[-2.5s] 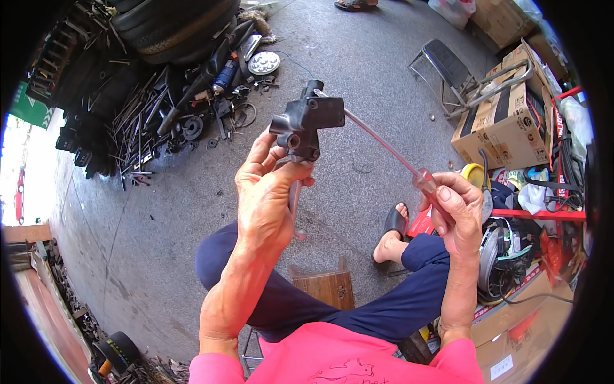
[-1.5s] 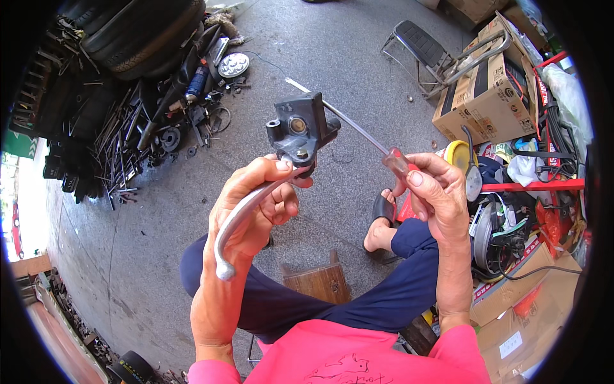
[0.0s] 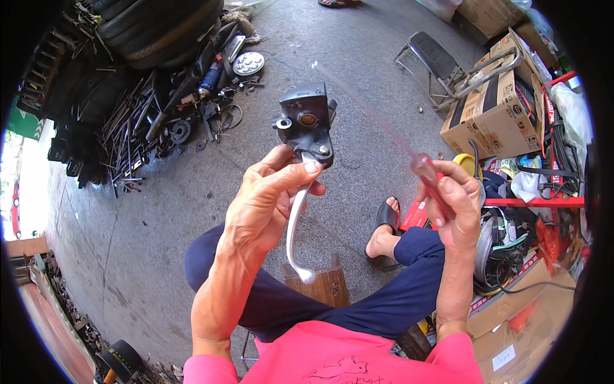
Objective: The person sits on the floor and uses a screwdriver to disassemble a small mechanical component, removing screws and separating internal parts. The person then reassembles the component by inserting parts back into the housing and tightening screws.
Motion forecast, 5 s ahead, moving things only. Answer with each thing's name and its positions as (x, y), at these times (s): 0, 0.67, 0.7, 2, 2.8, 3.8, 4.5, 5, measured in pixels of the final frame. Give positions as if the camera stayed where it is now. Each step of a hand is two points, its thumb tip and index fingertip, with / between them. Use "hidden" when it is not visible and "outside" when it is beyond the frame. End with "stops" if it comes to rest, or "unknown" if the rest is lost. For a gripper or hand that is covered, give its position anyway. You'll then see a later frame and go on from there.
black brake master cylinder with silver lever: (307, 130) (278, 116) (279, 116) (270, 157) (274, 128) (367, 215) (257, 152) (258, 150)
red-handled screwdriver: (408, 152) (414, 166) (421, 161) (412, 146) (409, 188) (399, 121) (388, 200) (390, 193)
left hand: (316, 166)/(314, 150) (293, 160)/(293, 134) (294, 161)/(295, 133) (209, 155)/(345, 174) (241, 123)/(305, 169) (354, 173)/(373, 206) (224, 132)/(287, 138) (222, 133)/(272, 144)
right hand: (446, 181)/(426, 165) (461, 186)/(445, 176) (468, 184)/(450, 173) (459, 181)/(436, 170) (472, 206)/(448, 189) (392, 169)/(396, 162) (443, 198)/(437, 193) (441, 194)/(439, 188)

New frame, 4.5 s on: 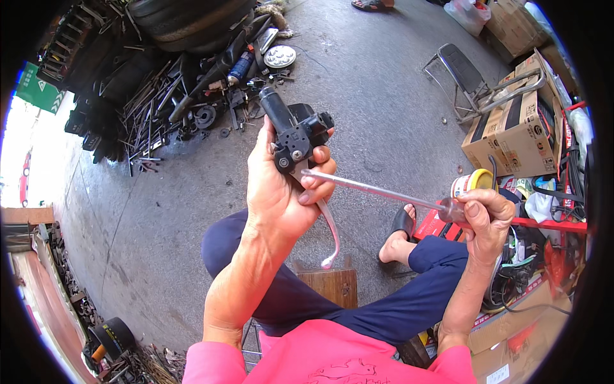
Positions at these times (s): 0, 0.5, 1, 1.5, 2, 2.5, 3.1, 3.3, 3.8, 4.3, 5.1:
black brake master cylinder with silver lever: (296, 139) (299, 137) (293, 129) (287, 136) (243, 106) (340, 110) (310, 118) (294, 98) (286, 90) (271, 95) (307, 107)
red-handled screwdriver: (417, 202) (419, 194) (423, 185) (431, 193) (490, 190) (453, 176) (394, 180) (417, 159) (332, 115) (360, 146) (388, 133)
left hand: (264, 115)/(328, 128) (262, 115)/(314, 132) (254, 108)/(296, 117) (261, 105)/(295, 113) (241, 90)/(256, 84) (366, 131)/(327, 89) (310, 111)/(319, 101) (294, 97)/(308, 98) (279, 109)/(285, 90) (261, 97)/(274, 93) (315, 109)/(322, 100)
right hand: (469, 204)/(463, 199) (467, 201)/(465, 195) (468, 194)/(466, 191) (476, 197)/(470, 196) (506, 192)/(481, 190) (413, 229)/(421, 220) (371, 236)/(386, 221) (386, 229)/(399, 205) (339, 181)/(355, 170) (362, 212)/(364, 199) (380, 205)/(386, 193)

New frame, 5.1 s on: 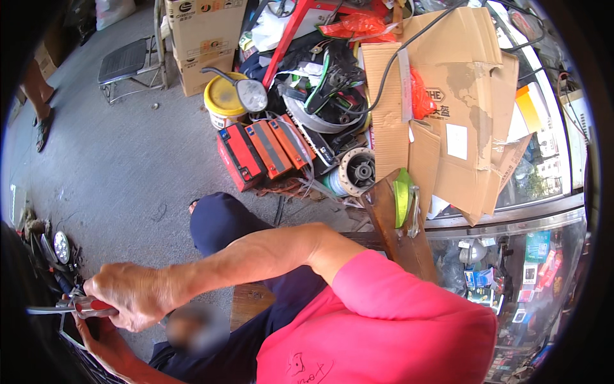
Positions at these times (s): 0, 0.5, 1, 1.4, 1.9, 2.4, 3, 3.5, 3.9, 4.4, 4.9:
black brake master cylinder with silver lever: (73, 312) (78, 305) (166, 281) (155, 281) (105, 333) (105, 378) (108, 374) (112, 339) (114, 344) (140, 265) (122, 258)
red-handled screwdriver: (67, 309) (69, 301) (242, 61) (223, 97) (123, 267) (142, 265) (170, 334) (160, 273) (254, 164) (308, 178) (272, 113)
left hand: (73, 311)/(71, 292) (79, 308)/(78, 290) (172, 275)/(169, 275) (151, 272)/(156, 271) (108, 336)/(90, 310) (91, 383)/(74, 344) (92, 380)/(77, 334) (93, 340)/(98, 310) (98, 345)/(96, 330) (151, 266)/(129, 242) (110, 253)/(125, 224)
right hand: (119, 317)/(113, 304) (119, 314)/(115, 302) (260, 82)/(272, 80) (241, 116)/(248, 104) (181, 314)/(142, 232) (200, 296)/(144, 212) (211, 355)/(160, 307) (188, 268)/(172, 239) (288, 163)/(286, 151) (321, 176)/(327, 172) (323, 136)/(327, 111)

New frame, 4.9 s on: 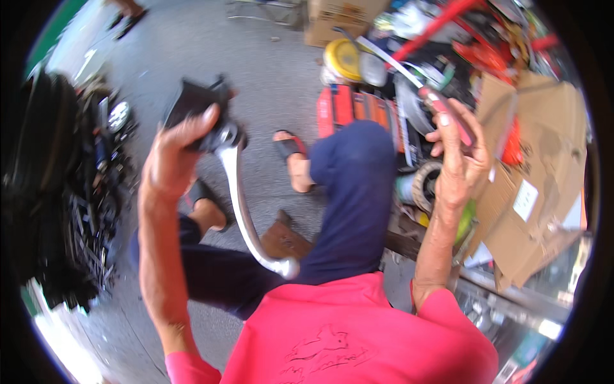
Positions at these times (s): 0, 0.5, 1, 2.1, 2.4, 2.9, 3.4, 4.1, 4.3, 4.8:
black brake master cylinder with silver lever: (206, 120) (148, 107) (174, 108) (198, 116) (201, 114) (196, 117) (198, 114) (184, 116) (194, 117) (140, 167)
red-handled screwdriver: (413, 80) (222, 85) (205, 143) (228, 146) (233, 147) (230, 151) (230, 144) (212, 139) (223, 151) (177, 204)
red motorcycle battery: (335, 112) (335, 112) (335, 112) (340, 114) (340, 115) (340, 119) (325, 127) (321, 119) stops
left hand: (204, 103)/(227, 97) (128, 97)/(165, 76) (177, 99)/(190, 107) (200, 108)/(211, 118) (202, 109)/(212, 116) (203, 111)/(211, 121) (203, 105)/(210, 116) (199, 115)/(193, 109) (203, 118)/(192, 101) (139, 170)/(137, 135)
right hand: (446, 117)/(453, 103) (252, 125)/(256, 92) (340, 85)/(348, 80) (339, 100)/(354, 81) (337, 101)/(352, 84) (337, 101)/(350, 83) (320, 112)/(323, 87) (301, 116)/(310, 104) (259, 156)/(257, 157) (184, 224)/(198, 224)

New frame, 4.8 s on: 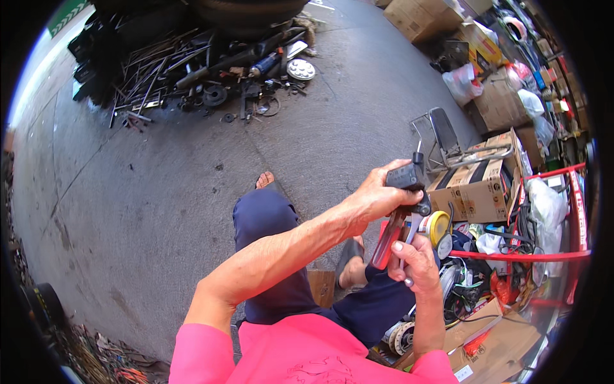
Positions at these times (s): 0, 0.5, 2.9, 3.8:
black brake master cylinder with silver lever: (410, 187) (241, 142) (230, 181) (234, 184)
red-handled screwdriver: (394, 226) (272, 186) (237, 193) (239, 198)
black handlebar switch with wires and red plug: hidden hidden (244, 34) (270, 200)
left hand: (422, 195)/(417, 168) (235, 128)/(249, 122) (233, 180)/(226, 178) (242, 184)/(235, 180)
right hand: (397, 242)/(386, 246) (345, 157)/(319, 190) (229, 50)/(241, 38) (283, 206)/(280, 190)

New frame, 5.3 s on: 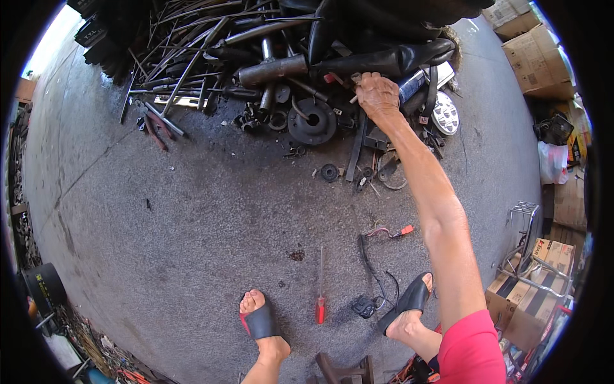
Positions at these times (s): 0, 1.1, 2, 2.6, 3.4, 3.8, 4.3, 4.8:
black brake master cylinder with silver lever: hidden outside (337, 336) (335, 329) (349, 342) stops
silver ignition lock with white connector: (363, 86) hidden hidden hidden hidden hidden outside outside
left hand: (192, 360)/(229, 339) outside (340, 333)/(329, 330) (350, 337)/(324, 327) unknown

